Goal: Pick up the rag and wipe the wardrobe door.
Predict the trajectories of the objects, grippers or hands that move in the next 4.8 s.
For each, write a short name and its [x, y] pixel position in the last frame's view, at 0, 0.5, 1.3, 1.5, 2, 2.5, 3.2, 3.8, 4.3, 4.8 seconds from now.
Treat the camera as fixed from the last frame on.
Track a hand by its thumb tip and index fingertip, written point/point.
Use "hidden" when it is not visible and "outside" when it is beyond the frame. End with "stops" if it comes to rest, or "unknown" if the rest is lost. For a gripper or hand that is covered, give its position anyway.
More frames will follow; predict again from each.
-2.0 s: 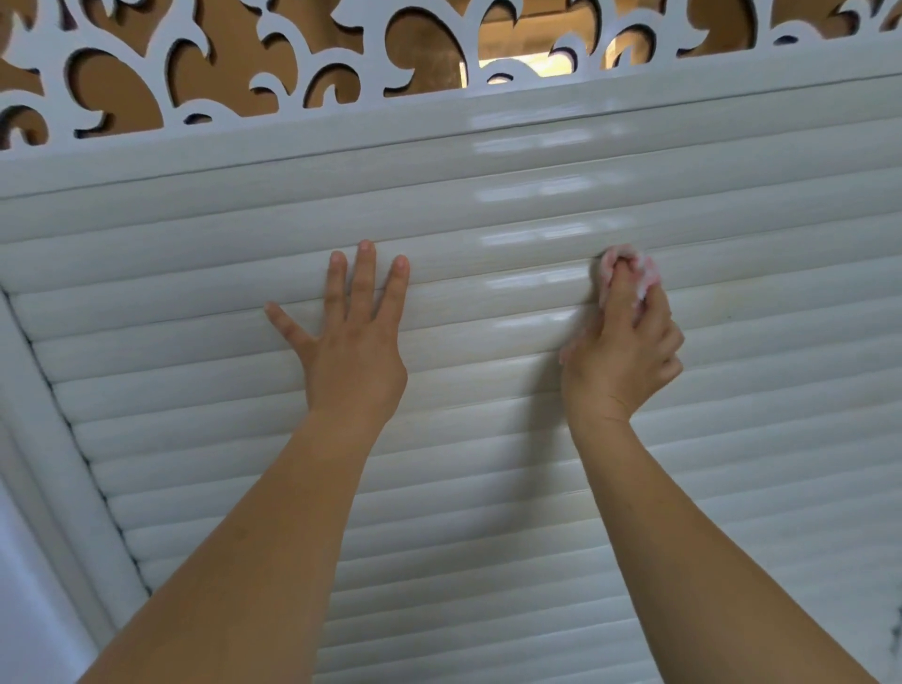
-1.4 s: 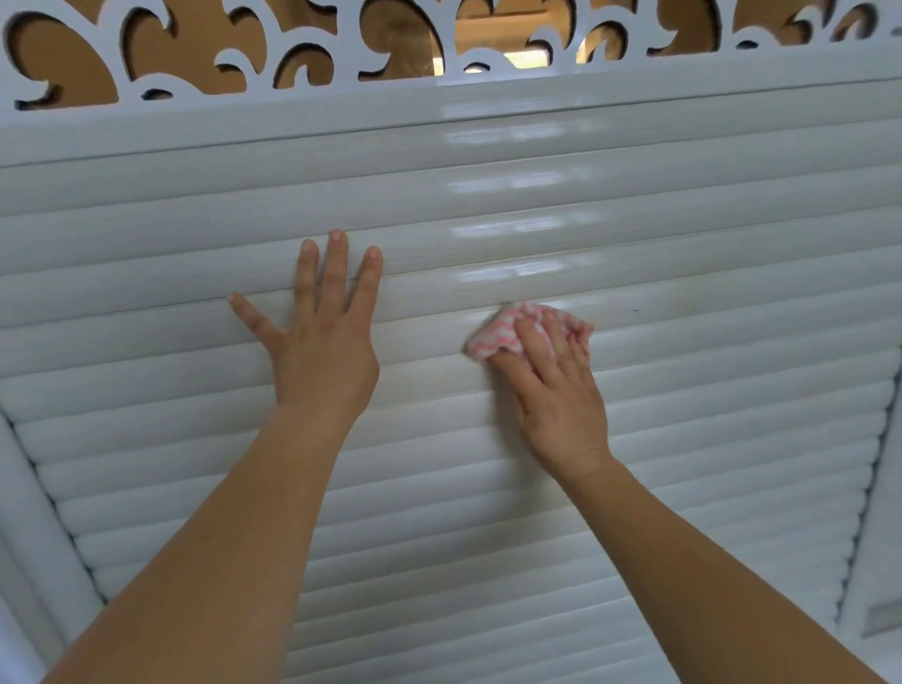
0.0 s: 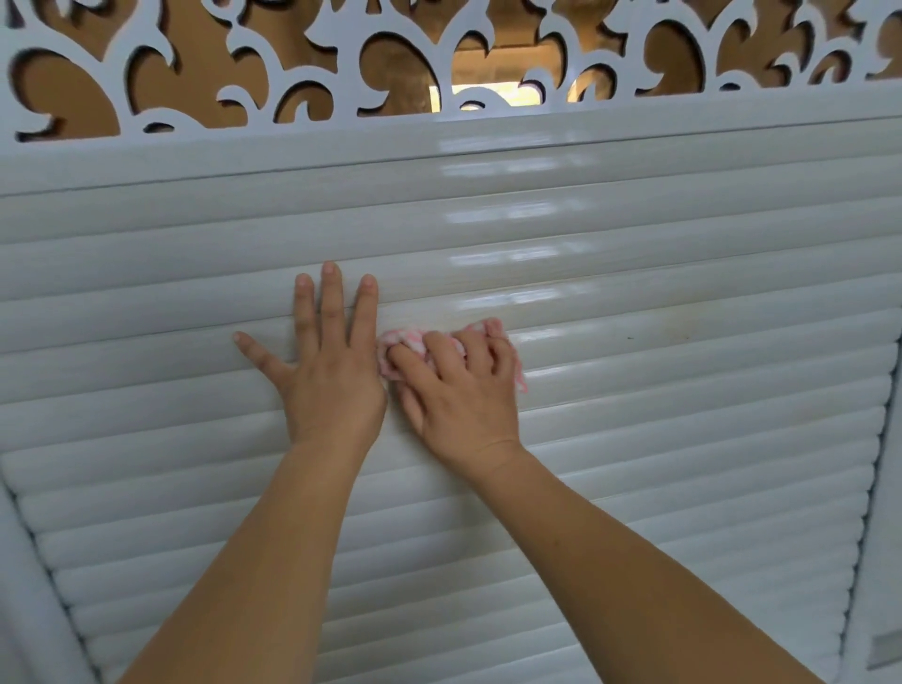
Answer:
pink and white zigzag rag: [445, 348] [622, 314] [584, 286] [682, 268] [616, 296] [773, 260] [572, 340] [669, 323] [665, 338] [659, 325]
left hand: [355, 344]/[361, 265] [334, 364]/[359, 264] [372, 366]/[353, 271] [376, 365]/[351, 272] [553, 318]/[569, 244] [530, 340]/[563, 247] [549, 312]/[565, 247] [525, 326]/[560, 246] stops
right hand: [408, 367]/[408, 345] [617, 325]/[609, 324] [583, 306]/[565, 280] [682, 289]/[669, 270] [570, 336]/[556, 295] [748, 283]/[741, 253] [583, 355]/[562, 323] [652, 329]/[647, 310] [660, 330]/[661, 343] [649, 312]/[656, 335]

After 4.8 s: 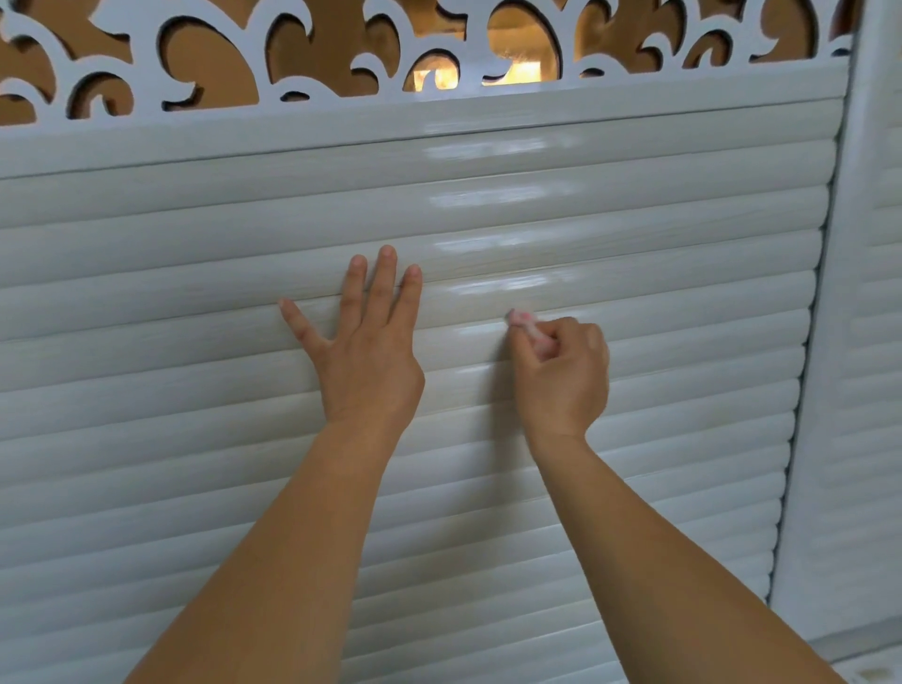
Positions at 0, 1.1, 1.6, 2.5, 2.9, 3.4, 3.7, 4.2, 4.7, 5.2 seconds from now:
pink and white zigzag rag: [531, 331] [546, 311] [506, 292] [555, 251] [741, 205] [774, 254] [622, 317] [627, 333] [681, 370] [483, 423]
left hand: [377, 339]/[407, 251] [372, 341]/[406, 252] [383, 348]/[405, 253] [492, 357]/[495, 259] [503, 335]/[489, 264] [492, 344]/[492, 263] [495, 336]/[498, 266] [493, 330]/[498, 256] [468, 372]/[471, 297] [452, 426]/[462, 385]
right hand: [519, 317]/[529, 342] [529, 326]/[515, 317] [493, 312]/[470, 283] [562, 286]/[536, 241] [726, 238]/[730, 180] [750, 268]/[791, 240] [601, 364]/[615, 296] [628, 366]/[615, 320] [660, 388]/[693, 356] [485, 440]/[490, 392]

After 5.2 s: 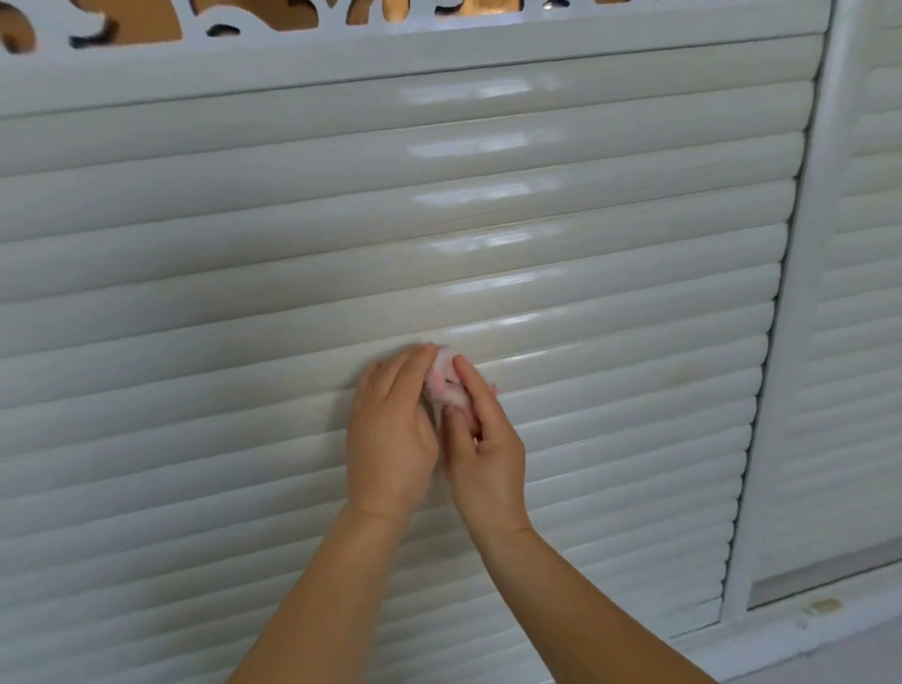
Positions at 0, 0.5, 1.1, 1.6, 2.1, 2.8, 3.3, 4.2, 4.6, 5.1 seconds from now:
pink and white zigzag rag: [448, 385] [491, 433] [472, 448] [491, 433] [534, 438] [514, 435] [509, 457] [747, 367] [620, 396] [721, 371]
left hand: [416, 389]/[428, 348] [499, 455]/[492, 380] [433, 392]/[470, 388] [419, 408]/[457, 413] [467, 439]/[475, 449] [495, 422]/[526, 439] [506, 417]/[517, 416] [504, 393]/[519, 326] [508, 396]/[519, 326] [497, 397]/[518, 326]
right hand: [451, 402]/[454, 354] [501, 428]/[479, 397] [471, 459]/[484, 392] [571, 377]/[565, 401] [565, 349]/[548, 352] [524, 375]/[507, 388] [531, 431]/[509, 427] [737, 371]/[725, 350] [584, 409]/[606, 370] [680, 361]/[721, 349]

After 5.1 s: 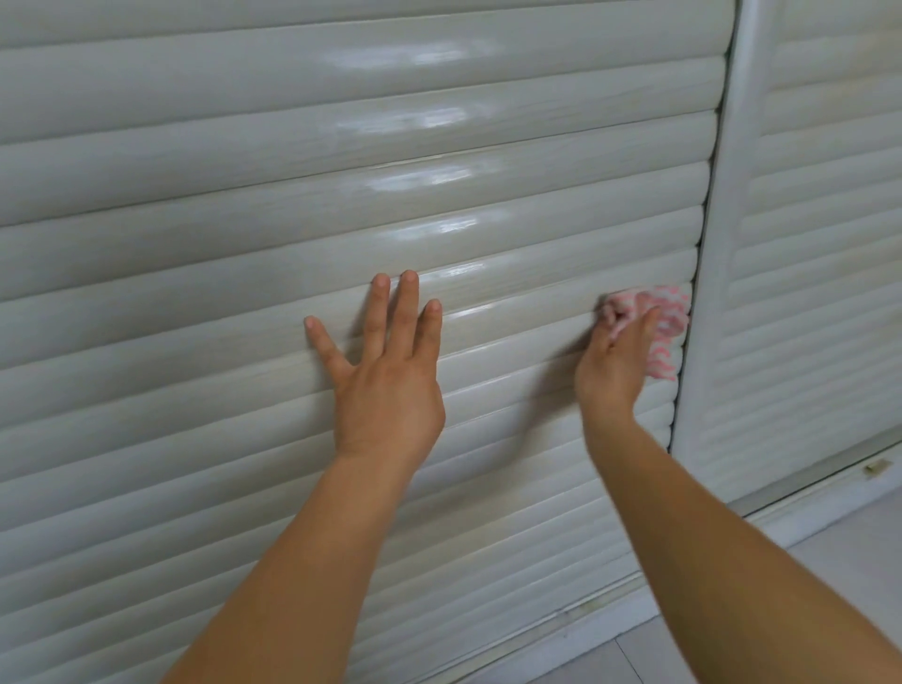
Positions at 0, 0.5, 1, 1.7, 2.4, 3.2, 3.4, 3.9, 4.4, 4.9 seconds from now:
pink and white zigzag rag: [650, 323] [475, 350] [616, 292] [363, 323] [195, 347] [60, 427] [160, 392] outside outside outside
left hand: [411, 367]/[430, 286] [418, 355]/[433, 282] [362, 389]/[383, 311] [188, 448]/[194, 347] [127, 464]/[150, 394] outside outside outside outside outside
right hand: [609, 315]/[649, 300] [418, 409]/[418, 356] [566, 283]/[610, 263] [408, 338]/[412, 293] [173, 382]/[178, 314] [87, 449]/[43, 409] [151, 431]/[139, 366] outside outside outside

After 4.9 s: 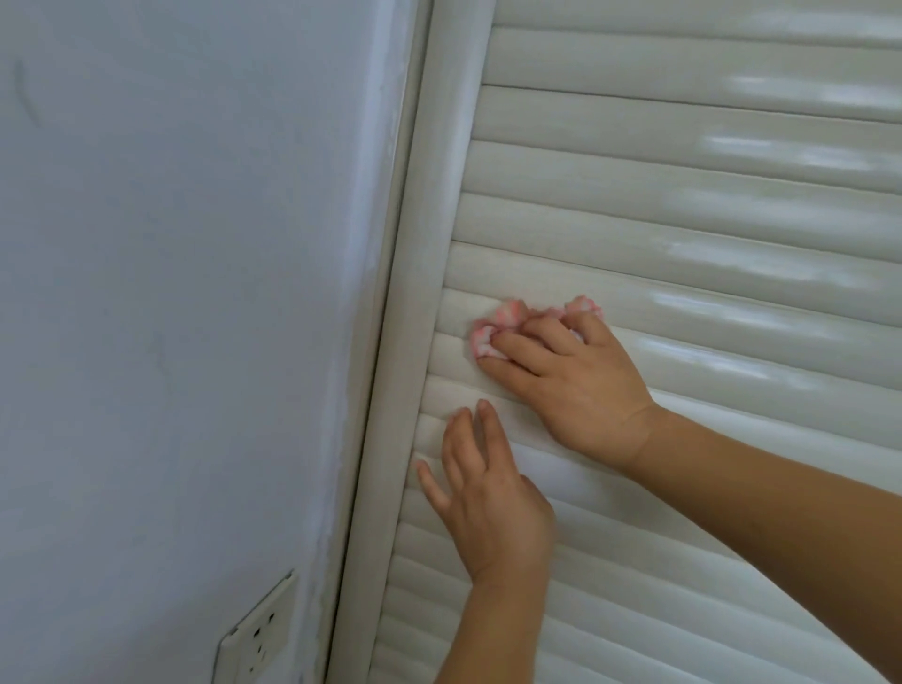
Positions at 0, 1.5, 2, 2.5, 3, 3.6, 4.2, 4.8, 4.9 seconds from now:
pink and white zigzag rag: [527, 327] [493, 307] [543, 323] [537, 398] [601, 419] [842, 486] [861, 452] outside [873, 497]
left hand: [521, 511]/[495, 425] [508, 484]/[483, 400] [492, 476]/[470, 402] [476, 482]/[450, 415] [518, 486]/[521, 397] [513, 485]/[492, 408] [644, 526]/[657, 418] [621, 527]/[638, 425] [626, 526]/[638, 427]
right hand: [523, 357]/[492, 337] [488, 341]/[472, 310] [542, 362]/[531, 329] [546, 443]/[512, 414] [611, 451]/[574, 414] [852, 533]/[821, 476] [868, 505]/[832, 440] outside [828, 546]/[818, 477]

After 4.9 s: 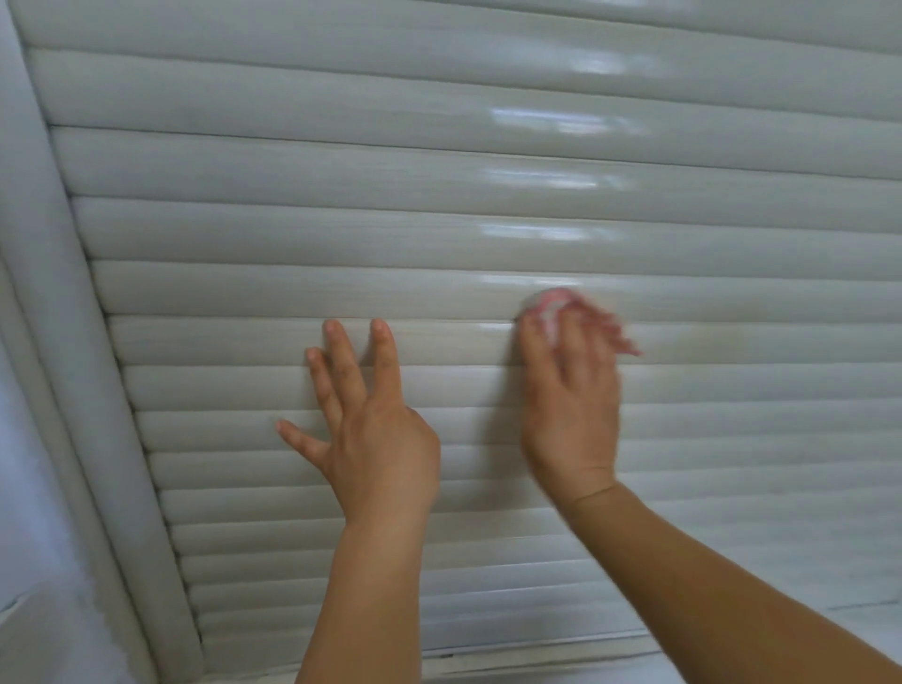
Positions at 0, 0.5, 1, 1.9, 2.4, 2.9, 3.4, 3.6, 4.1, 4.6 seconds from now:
pink and white zigzag rag: [568, 319] [589, 354] [809, 366] [863, 342] [739, 295] [736, 341] [737, 375] [815, 383] [766, 378] [766, 377]
left hand: [382, 411]/[363, 311] [388, 405]/[364, 312] [471, 397]/[419, 316] [561, 405]/[600, 317] [577, 398]/[606, 313] [572, 392]/[603, 314] [553, 397]/[605, 312] [549, 396]/[604, 312] [557, 399]/[602, 313] [555, 404]/[604, 315]
right hand: [544, 370]/[533, 314] [597, 408]/[561, 353] [765, 369]/[802, 322] [810, 344]/[846, 302] [712, 334]/[707, 281] [684, 357]/[712, 311] [726, 401]/[714, 364] [791, 415]/[777, 374] [746, 403]/[749, 362] [746, 405]/[742, 365]

